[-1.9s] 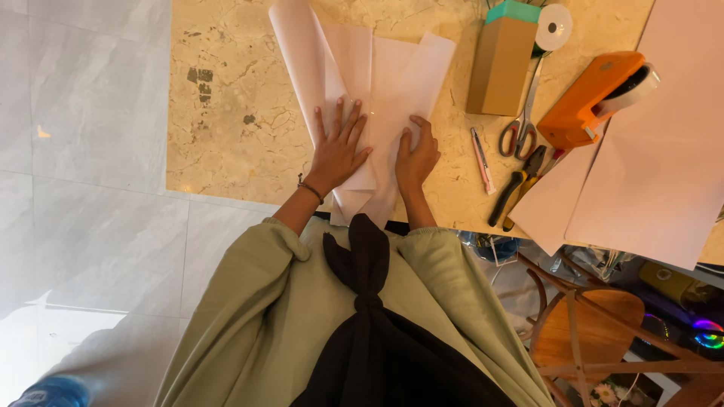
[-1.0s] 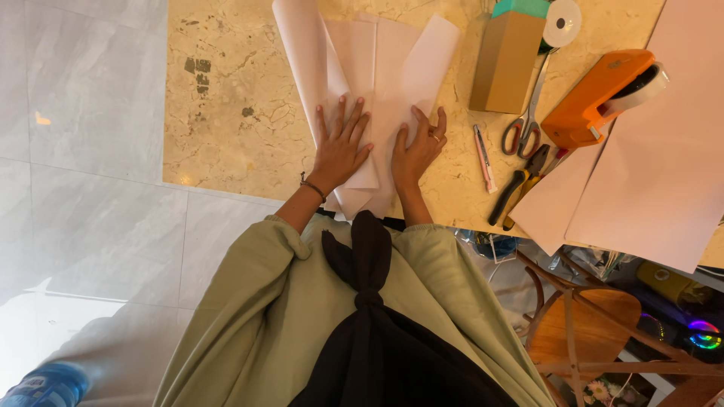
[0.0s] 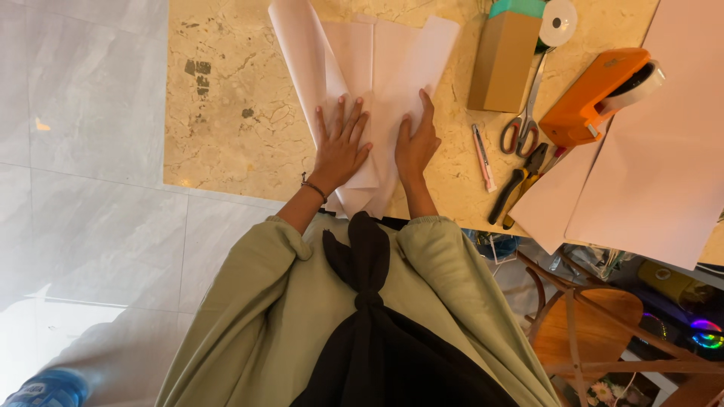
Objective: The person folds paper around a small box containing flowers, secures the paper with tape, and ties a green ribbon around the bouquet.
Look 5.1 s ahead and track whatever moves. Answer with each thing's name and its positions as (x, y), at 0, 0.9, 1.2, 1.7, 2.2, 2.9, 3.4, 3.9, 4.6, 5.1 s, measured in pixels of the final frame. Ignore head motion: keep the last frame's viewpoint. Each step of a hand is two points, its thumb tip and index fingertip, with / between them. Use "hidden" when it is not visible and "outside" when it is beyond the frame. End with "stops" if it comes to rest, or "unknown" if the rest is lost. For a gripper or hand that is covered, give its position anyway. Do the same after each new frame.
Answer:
cardboard box with pink flowers: (503, 60) (503, 60) (503, 60) (503, 60) (503, 60) (503, 60) (503, 60) (491, 66) (369, 175) (365, 185)
left hand: (378, 145)/(373, 112) (380, 144)/(374, 110) (378, 144)/(375, 110) (379, 146)/(378, 113) (379, 146)/(379, 111) (378, 145)/(379, 110) (378, 143)/(379, 108) (380, 141)/(378, 106) (349, 144)/(372, 121) (350, 133)/(372, 113)
right hand: (410, 119)/(424, 92) (412, 118)/(430, 95) (408, 130)/(428, 109) (405, 137)/(418, 116) (405, 137)/(417, 118) (406, 135)/(415, 117) (461, 96)/(475, 87) (467, 98)/(517, 64) (343, 206)/(394, 164) (334, 218)/(396, 167)

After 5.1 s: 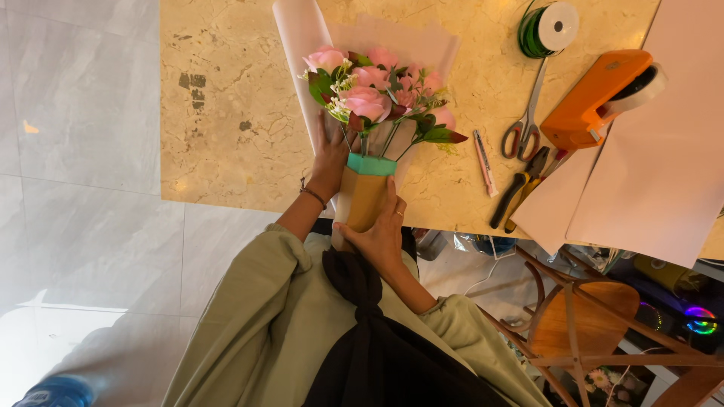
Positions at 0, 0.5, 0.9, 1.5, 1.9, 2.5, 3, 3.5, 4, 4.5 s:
cardboard box with pink flowers: (364, 197) (447, 131) (497, 86) stops
piece of clear tape: hidden hidden hidden hidden (607, 143) (374, 104) (373, 107) hidden hidden hidden
left hand: (348, 145)/(370, 125) (377, 157)/(378, 119) (379, 155)/(376, 119) (378, 156)/(367, 113) (377, 156)/(372, 117) (379, 155)/(365, 111) (378, 155)/(364, 111) (381, 153)/(366, 109) (377, 155)/(365, 113) (363, 152)/(366, 114)
right hand: (335, 233)/(396, 180) (425, 160)/(483, 122) (562, 139)/(566, 129) (625, 127)/(616, 130) (590, 159)/(589, 165) (375, 115)/(389, 103) (369, 104)/(390, 109) (371, 141)/(393, 128) (406, 160)/(414, 158) (369, 163)/(390, 150)

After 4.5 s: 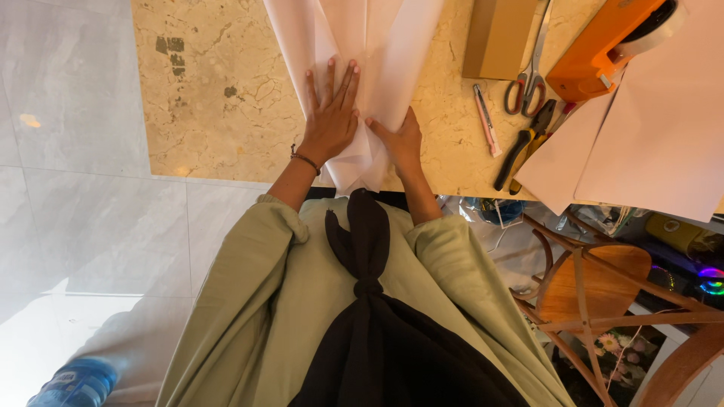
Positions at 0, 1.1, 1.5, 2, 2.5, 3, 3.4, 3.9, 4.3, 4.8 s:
piece of clear tape: hidden hidden (622, 86) (608, 85) (607, 89) (483, 85) (382, 83) (383, 73) stops
left hand: (360, 110)/(362, 66) (373, 153)/(365, 73) (375, 153)/(365, 73) (376, 154)/(366, 75) (375, 154)/(364, 77) (375, 154)/(367, 74) (374, 156)/(385, 76) (372, 157)/(386, 83) (372, 158)/(387, 86) (373, 156)/(385, 79)
right hand: (368, 122)/(390, 109) (612, 87)/(607, 79) (611, 99)/(609, 119) (619, 94)/(609, 92) (597, 108)/(589, 99) (523, 103)/(513, 94) (391, 108)/(377, 86) (384, 100)/(379, 70) (401, 88)/(394, 66) (384, 90)/(379, 68)

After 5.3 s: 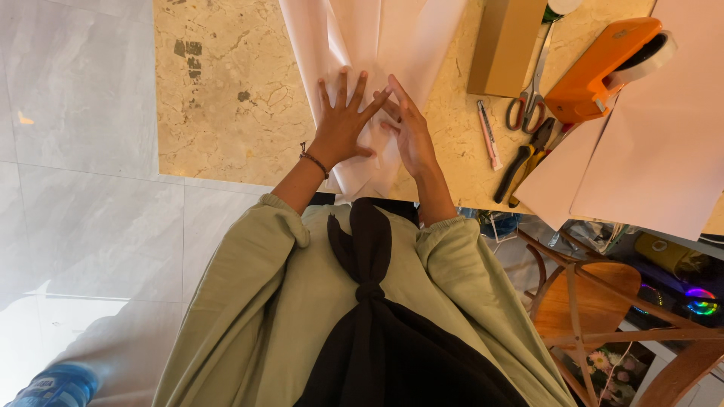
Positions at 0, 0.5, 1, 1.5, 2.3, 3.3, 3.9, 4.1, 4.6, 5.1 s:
folded pink wrapping paper: (371, 75) (371, 76) (368, 77) (369, 81) (371, 85) (372, 82) (418, 42) (382, 48) (358, 76) (367, 74)
piece of clear tape: (390, 87) (390, 88) (393, 84) (380, 123) hidden hidden hidden hidden hidden hidden
left hand: (380, 164)/(394, 91) (377, 165)/(395, 92) (378, 166)/(395, 90) (380, 162)/(381, 85) (380, 154)/(383, 85) (382, 174)/(382, 90) (419, 104)/(420, 61) (335, 81)/(358, 65) (359, 105)/(364, 85) (413, 107)/(391, 64)
right hand: (407, 105)/(392, 83) (393, 96)/(402, 84) (394, 83)/(393, 86) (388, 124)/(384, 119) (369, 138)/(366, 129) (398, 140)/(412, 132) (431, 140)/(442, 106) (387, 156)/(368, 110) (353, 154)/(357, 119) (612, 132)/(626, 125)

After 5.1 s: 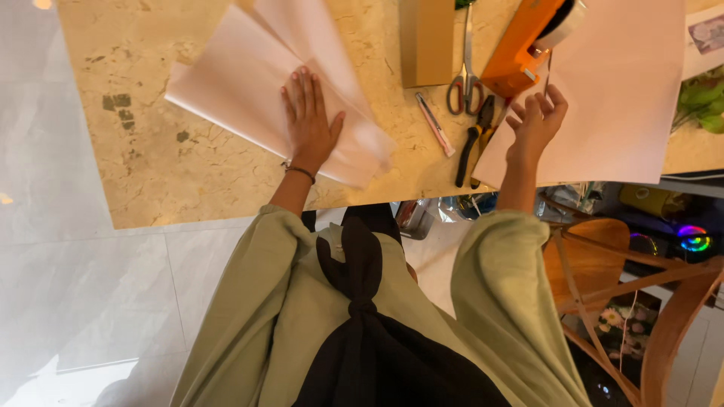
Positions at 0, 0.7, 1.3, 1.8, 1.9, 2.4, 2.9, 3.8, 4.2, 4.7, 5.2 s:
folded pink wrapping paper: (294, 90) (292, 89) (283, 93) (283, 93) (282, 92) (287, 89) (292, 84) (277, 79) (268, 71) (275, 73) (294, 77)
left hand: (347, 113)/(316, 76) (345, 115)/(315, 69) (349, 117)/(309, 64) (346, 119)/(308, 65) (346, 118)/(308, 64) (347, 121)/(311, 68) (316, 103)/(309, 69) (320, 101)/(267, 28) (318, 102)/(267, 32) (321, 104)/(259, 27) (311, 80)/(275, 35)
right hand: (538, 98)/(551, 89) (523, 86)/(518, 96) (355, 100)/(343, 82) (353, 114)/(358, 102) (345, 113)/(358, 103) (431, 105)/(429, 108) (539, 55)/(536, 64) (339, 56)/(328, 38) (282, 44)/(280, 27) (285, 62)/(317, 47) (354, 117)/(354, 114)

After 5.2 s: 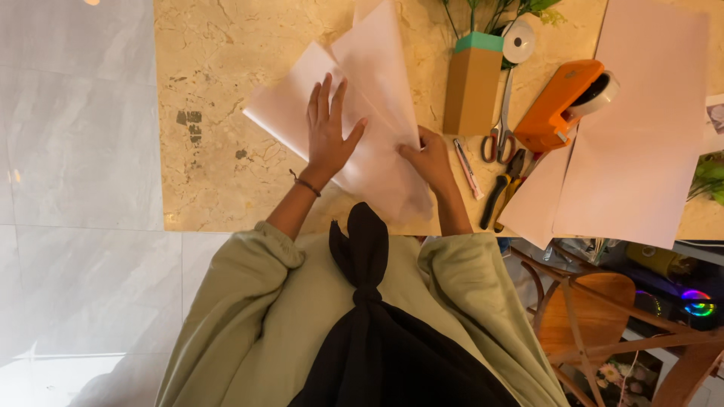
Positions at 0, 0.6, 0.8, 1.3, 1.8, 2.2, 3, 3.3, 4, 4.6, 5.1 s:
folded pink wrapping paper: (353, 113) (351, 110) (335, 112) (318, 114) (317, 134) (318, 131) (320, 141) (320, 141) (323, 145) stops
cardboard box with pink flowers: (472, 88) (472, 88) (472, 88) (463, 90) (362, 179) (355, 197) (353, 200) (357, 202) (356, 201) (355, 199) (350, 206)
left hand: (372, 119)/(348, 78) (353, 146)/(346, 140) (324, 136)/(315, 140) (318, 160)/(279, 149) (321, 175)/(288, 167) (326, 189)/(314, 185) (318, 186)/(323, 191) (314, 186)/(318, 192) (313, 186)/(319, 187) (348, 181)/(321, 182) (345, 187)/(323, 182)
right hand: (402, 154)/(402, 151) (353, 184)/(349, 150) (397, 139)/(401, 119) (450, 110)/(490, 72) (351, 220)/(372, 173) (350, 202)/(368, 167) (351, 200)/(361, 171) (361, 202)/(366, 176) (355, 200)/(362, 175) (356, 188)/(382, 160) (353, 189)/(363, 172)

